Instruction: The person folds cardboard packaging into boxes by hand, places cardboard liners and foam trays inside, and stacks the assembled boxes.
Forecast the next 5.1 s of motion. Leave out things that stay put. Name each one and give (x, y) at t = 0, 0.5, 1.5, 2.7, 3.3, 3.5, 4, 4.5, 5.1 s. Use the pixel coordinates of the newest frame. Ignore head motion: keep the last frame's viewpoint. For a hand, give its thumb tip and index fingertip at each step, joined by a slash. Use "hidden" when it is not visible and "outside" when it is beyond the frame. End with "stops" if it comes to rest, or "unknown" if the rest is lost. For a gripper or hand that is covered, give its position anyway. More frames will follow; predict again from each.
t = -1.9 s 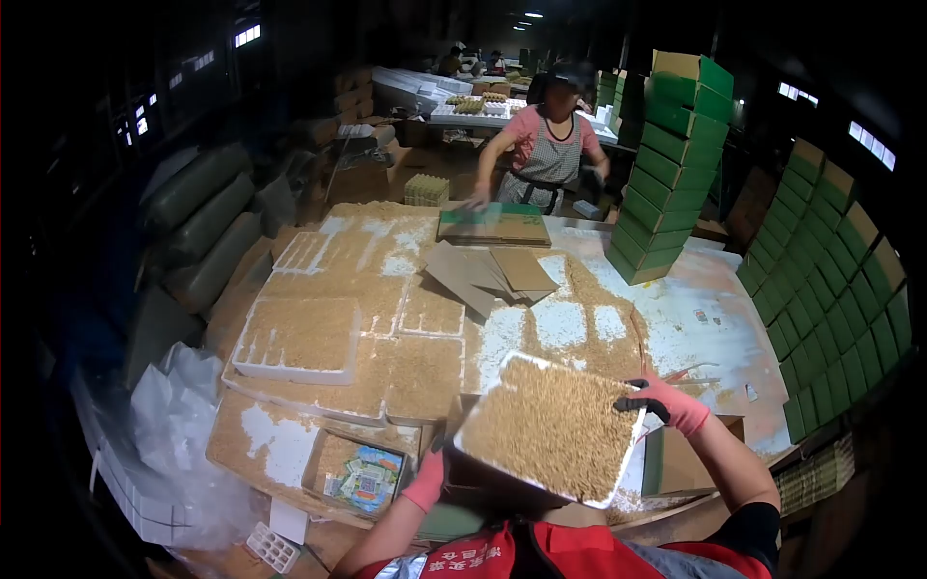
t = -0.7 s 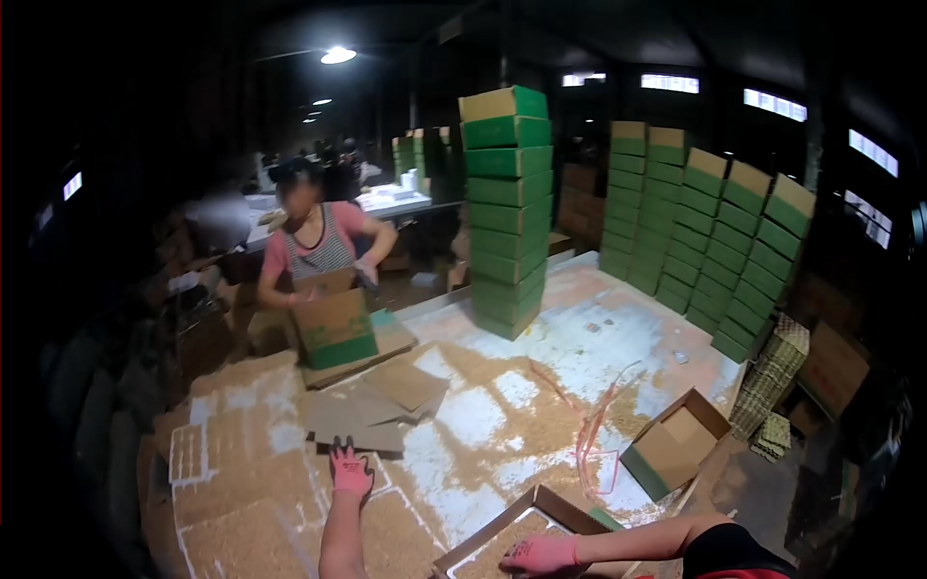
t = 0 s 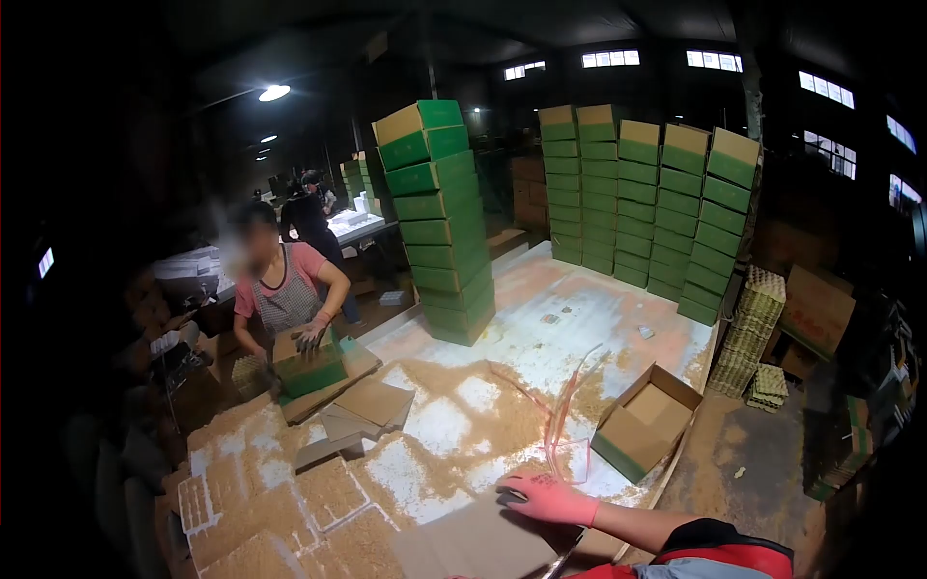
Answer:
green and brown cardboard box: (496, 542) (493, 547) (497, 561) (651, 394) stops
brown cardboard liner sheet: (397, 498) (501, 552) hidden (658, 390) stops
green and brown cardboard box: hidden hidden hidden (553, 555) (537, 564) (558, 568) (551, 547) (524, 576) (511, 575)

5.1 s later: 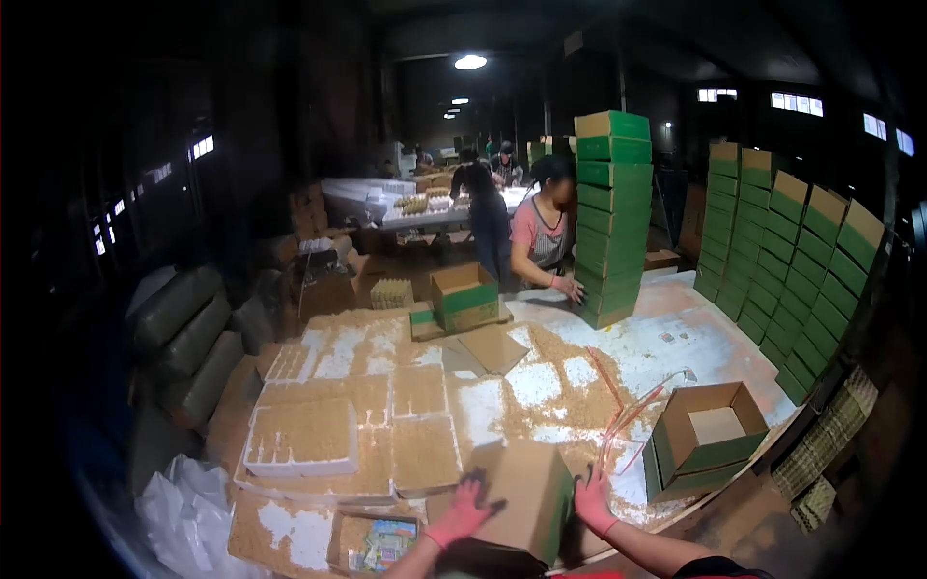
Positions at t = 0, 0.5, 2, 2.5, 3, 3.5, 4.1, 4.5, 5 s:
green and brown cardboard box: (514, 502) (498, 521) (529, 495) (511, 479) (508, 471) (515, 484) (515, 481) stops
white foam tray filled with husks: (426, 453) (426, 453) (554, 485) (505, 486) (511, 480) (511, 480) hidden hidden hidden
brown cardboard liner sheet: (492, 349) (492, 349) (492, 349) (492, 349) (490, 342) (498, 403) (526, 470) (505, 479) (509, 479)
left hand: (499, 507)/(481, 476) (430, 550)/(428, 544) (459, 471)/(468, 468) (452, 489)/(443, 477) (459, 469)/(448, 456) (462, 484)/(454, 472) (435, 494)/(433, 487) (382, 553)/(362, 547) (349, 525)/(348, 523)
right hand: (565, 486)/(570, 472) (527, 551)/(489, 544) (599, 443)/(577, 435) (544, 466)/(543, 463) (483, 372)/(491, 352) (519, 409)/(515, 402) (558, 492)/(554, 493) (556, 496)/(540, 494) (521, 501)/(508, 483)

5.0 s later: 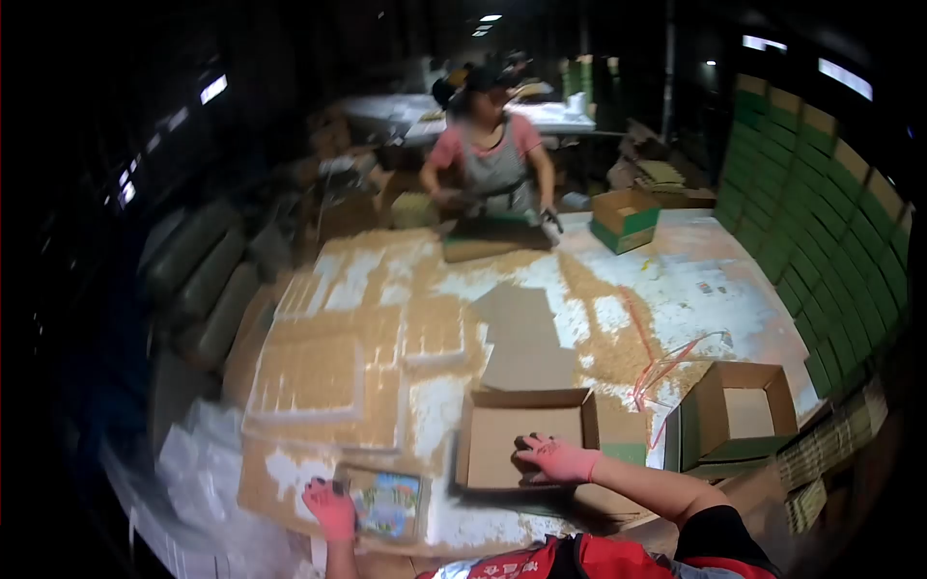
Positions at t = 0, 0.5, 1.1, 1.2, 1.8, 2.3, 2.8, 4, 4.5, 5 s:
green and brown cardboard box: (527, 441) (527, 440) (601, 404) (665, 392) (764, 375) (755, 394) (753, 381) stops
brown cardboard liner sheet: (521, 444) (526, 445) hidden hidden hidden (756, 393) (766, 379) stops
small colorful printed card: (322, 489) (509, 454) hidden hidden hidden hidden hidden hidden hidden hidden
green and brown cardboard box: hidden hidden hidden hidden (612, 461) (612, 461) (565, 465) (528, 449) (528, 455) (520, 445)
left hand: (345, 489)/(344, 487) (458, 442)/(459, 426) (548, 431)/(562, 426) (631, 417)/(642, 409) (727, 397)/(725, 384) (745, 400)/(711, 389) (530, 471)/(504, 455) (533, 467)/(545, 441) (501, 479)/(497, 459) (505, 441)/(514, 415)
right hand: (531, 478)/(520, 453) (596, 439)/(600, 423) (678, 395)/(681, 373) (786, 376)/(791, 364) (784, 457)/(774, 444) (791, 421)/(779, 412) (638, 475)/(651, 444) (580, 421)/(579, 390) (568, 395)/(563, 388) (537, 403)/(543, 377)

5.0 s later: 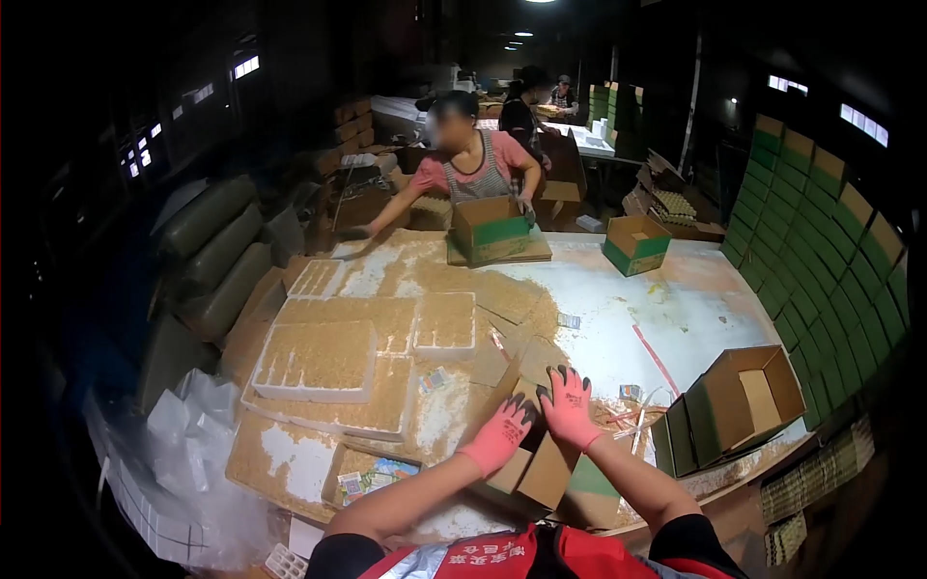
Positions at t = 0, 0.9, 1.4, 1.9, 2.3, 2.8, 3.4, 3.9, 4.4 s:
green and brown cardboard box: (529, 434) (502, 424) (507, 434) (459, 434) (489, 433) (509, 444) (524, 409) (533, 408) (519, 428)
white foam tray filled with husks: (335, 358) (335, 358) (335, 358) (363, 352) (510, 363) (525, 434) (515, 451) (504, 469) (504, 469)
brown cardboard liner sheet: hidden hidden hidden hidden hidden hidden (509, 347) (532, 340) (518, 390)
left hand: (514, 429)/(525, 405) (457, 473)/(455, 470) (458, 447)/(454, 429) (470, 439)/(467, 425) (464, 436)/(456, 428) (463, 430)/(464, 428) (462, 440)/(450, 429) (454, 446)/(448, 434) (435, 403)/(433, 398)
right hand: (547, 396)/(556, 372) (528, 450)/(505, 435) (389, 390)/(389, 387) (377, 362)/(372, 369) (567, 357)/(559, 351) (551, 409)/(542, 393) (538, 421)/(537, 413) (550, 319)/(560, 313) (571, 406)/(559, 398)

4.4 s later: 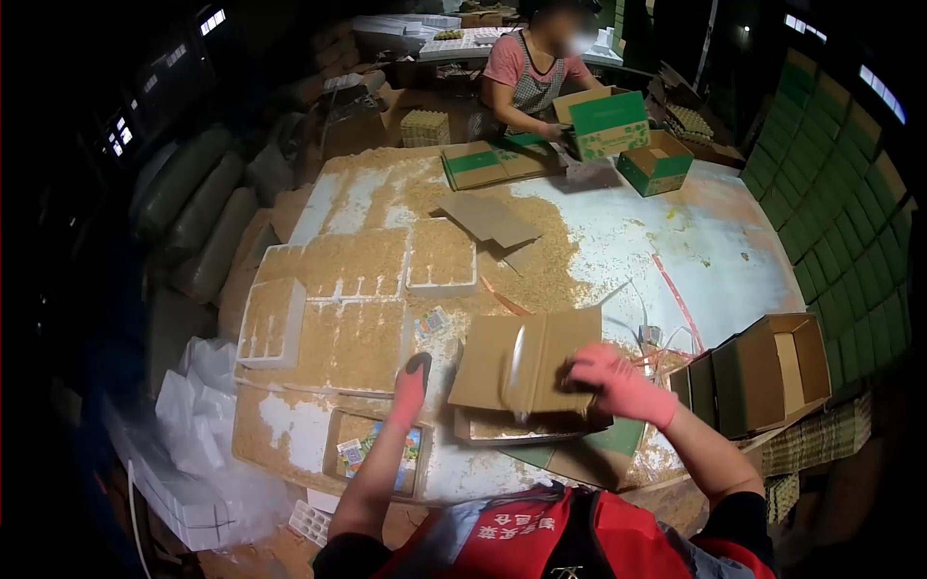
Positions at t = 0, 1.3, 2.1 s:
green and brown cardboard box: (529, 413) (550, 388) (534, 394)
brown cardboard liner sheet: (527, 362) (528, 395) (524, 392)
left hand: (430, 364)/(428, 356) (494, 415)/(489, 386) (484, 408)/(470, 381)
right hand: (593, 385)/(579, 376) (691, 380)/(687, 383) (560, 398)/(575, 378)

